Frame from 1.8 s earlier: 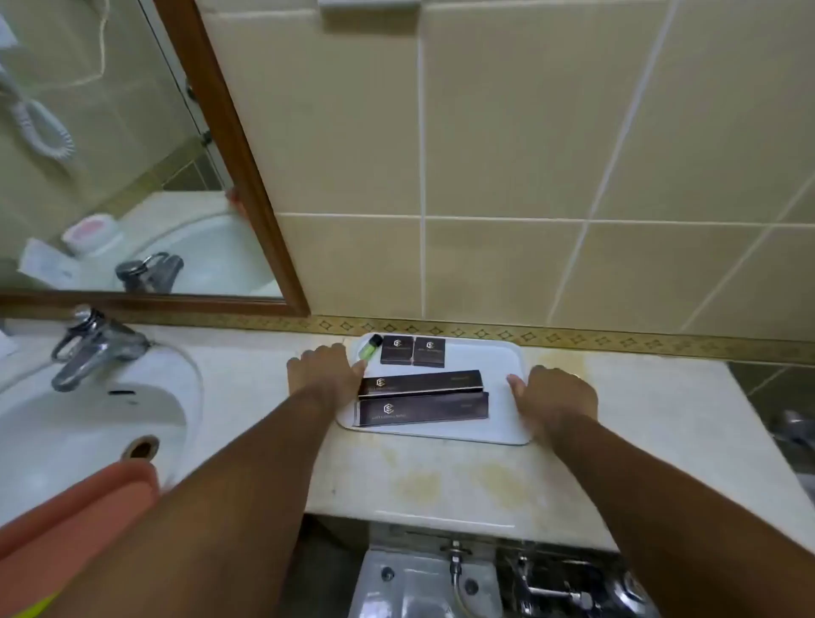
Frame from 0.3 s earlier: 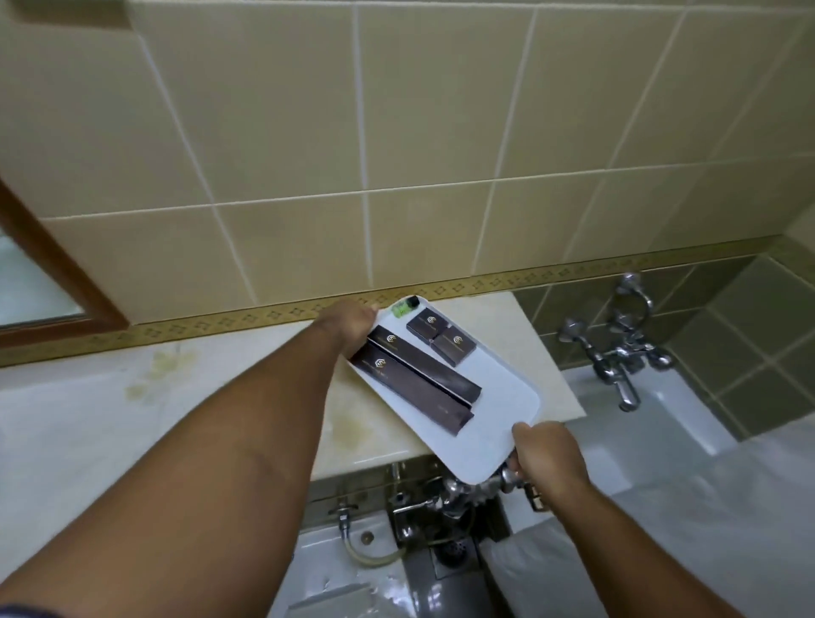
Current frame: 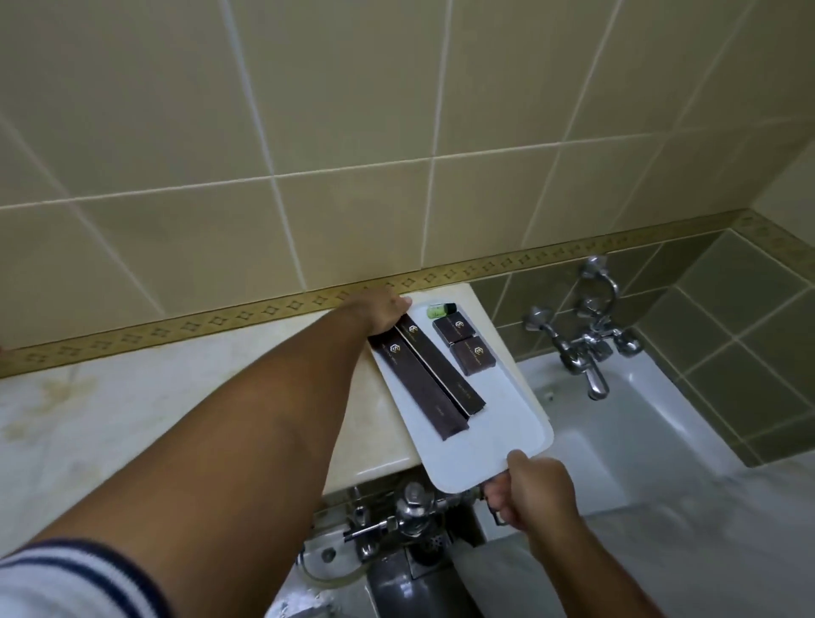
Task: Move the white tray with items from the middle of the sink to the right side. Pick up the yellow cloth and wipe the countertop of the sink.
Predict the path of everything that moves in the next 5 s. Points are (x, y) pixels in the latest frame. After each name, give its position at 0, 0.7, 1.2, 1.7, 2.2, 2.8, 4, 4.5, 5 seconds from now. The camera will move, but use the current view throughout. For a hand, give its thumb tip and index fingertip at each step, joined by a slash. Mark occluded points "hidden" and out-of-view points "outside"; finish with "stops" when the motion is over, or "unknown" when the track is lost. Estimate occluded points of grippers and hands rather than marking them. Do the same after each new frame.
white tray with toiletries: (461, 392) (467, 366) (450, 351) stops
yellow cloth: outside outside outside outside outside (110, 455) (159, 424) (166, 448) (151, 476)
left hand: (406, 296)/(393, 313) (382, 328)/(375, 317) outside outside outside (74, 440)/(87, 439) (83, 471)/(11, 450) (80, 472)/(11, 448) (39, 473)/(0, 437)
right hand: (514, 468)/(495, 489) (504, 429)/(492, 464) (38, 569)/(75, 578) outside outside (199, 400)/(193, 398) (170, 455)/(159, 419) (179, 484)/(159, 445) (153, 518)/(126, 486)

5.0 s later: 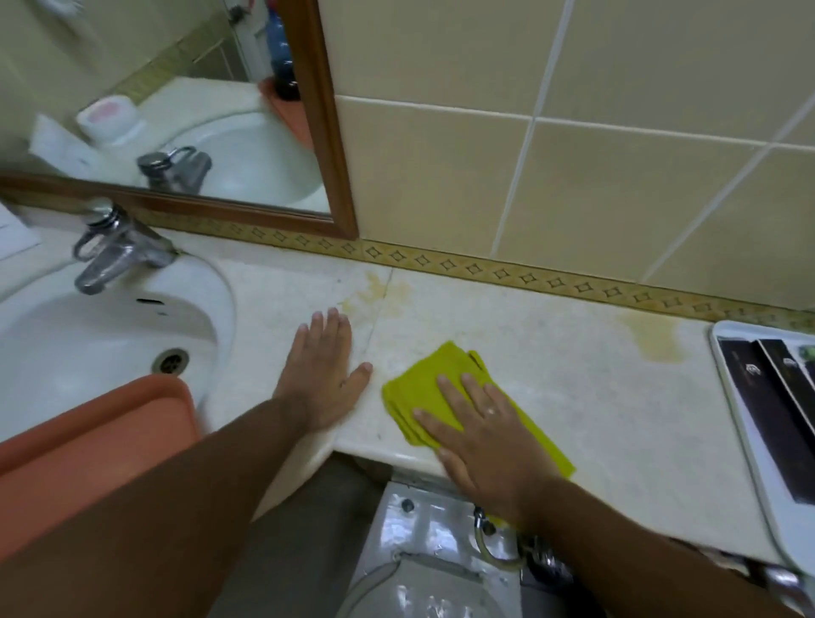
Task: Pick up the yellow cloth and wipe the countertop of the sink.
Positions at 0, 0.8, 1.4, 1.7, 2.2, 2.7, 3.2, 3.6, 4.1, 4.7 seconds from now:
yellow cloth: (465, 414) (526, 351) (488, 342) (370, 301) (376, 301) (378, 302) (419, 307) (506, 361) (463, 366) (654, 455)
left hand: (364, 358)/(338, 312) (304, 312)/(275, 284) (305, 311)/(278, 282) (307, 311)/(281, 282) (304, 310)/(278, 280) (304, 312)/(279, 281) (304, 311)/(281, 280) (303, 311)/(280, 280) (304, 311)/(280, 281) (401, 339)/(382, 298)
right hand: (444, 447)/(422, 404) (518, 360)/(505, 328) (476, 358)/(460, 334) (360, 317)/(344, 291) (365, 310)/(349, 282) (366, 308)/(354, 278) (401, 311)/(393, 279) (494, 379)/(478, 349) (451, 381)/(439, 347) (631, 470)/(634, 423)

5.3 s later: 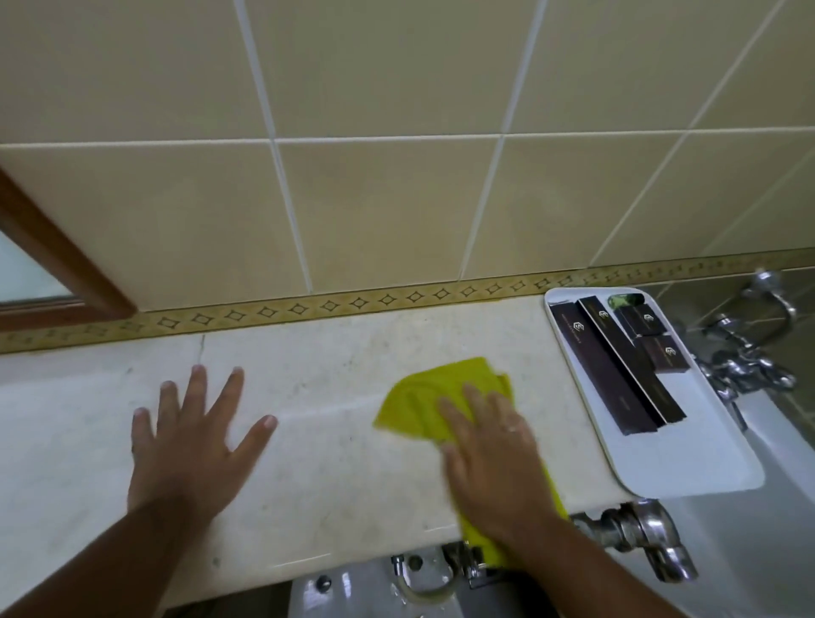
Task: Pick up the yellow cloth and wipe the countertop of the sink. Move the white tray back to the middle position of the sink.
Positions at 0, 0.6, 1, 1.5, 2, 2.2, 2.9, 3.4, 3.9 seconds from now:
yellow cloth: (458, 420) (518, 360) (490, 396) (454, 372) (407, 416) (408, 419) (261, 397) (132, 425) (66, 443)
left hand: (264, 417)/(234, 372) (266, 413)/(234, 366) (267, 414)/(233, 364) (267, 414)/(232, 366) (260, 412)/(231, 371) (317, 383)/(291, 385) (149, 417)/(145, 436) outside (484, 350)/(458, 263)
right hand: (447, 450)/(446, 407) (489, 353)/(512, 327) (464, 410)/(466, 370) (425, 383)/(421, 347) (423, 393)/(438, 359) (477, 450)/(514, 495) (290, 397)/(305, 389) (152, 399)/(181, 361) (587, 434)/(596, 422)

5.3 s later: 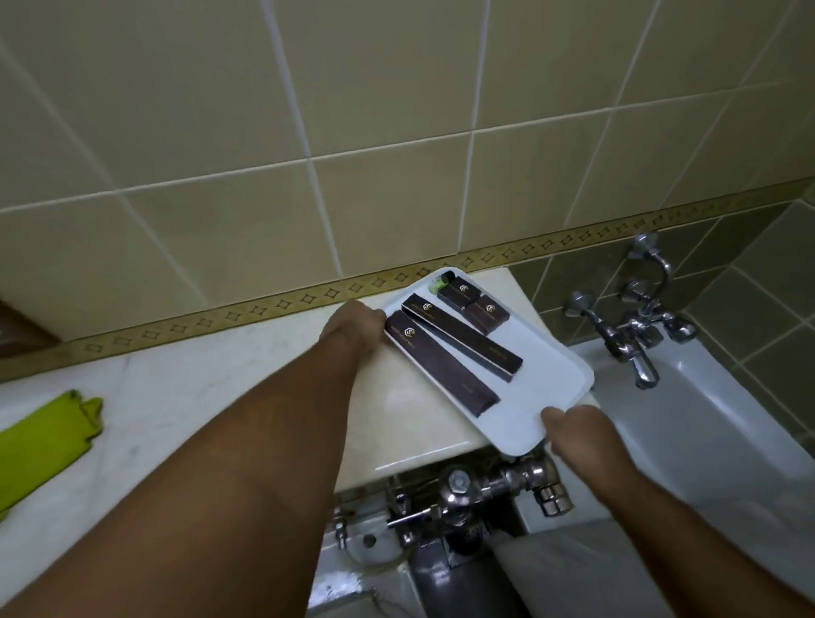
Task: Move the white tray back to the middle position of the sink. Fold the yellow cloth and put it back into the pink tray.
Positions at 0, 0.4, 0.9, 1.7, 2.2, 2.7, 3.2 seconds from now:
white tray with toiletries: (484, 357) (316, 390) (218, 388) (190, 379) stops
yellow cloth: (38, 449) (38, 449) (38, 449) (81, 441) (127, 430) outside outside
left hand: (377, 310)/(377, 331) (194, 423)/(202, 444) (104, 470)/(118, 477) outside outside outside outside
right hand: (549, 412)/(550, 440) (424, 380)/(431, 393) (328, 352)/(331, 360) (162, 366)/(192, 358) (43, 423)/(86, 401) outside outside

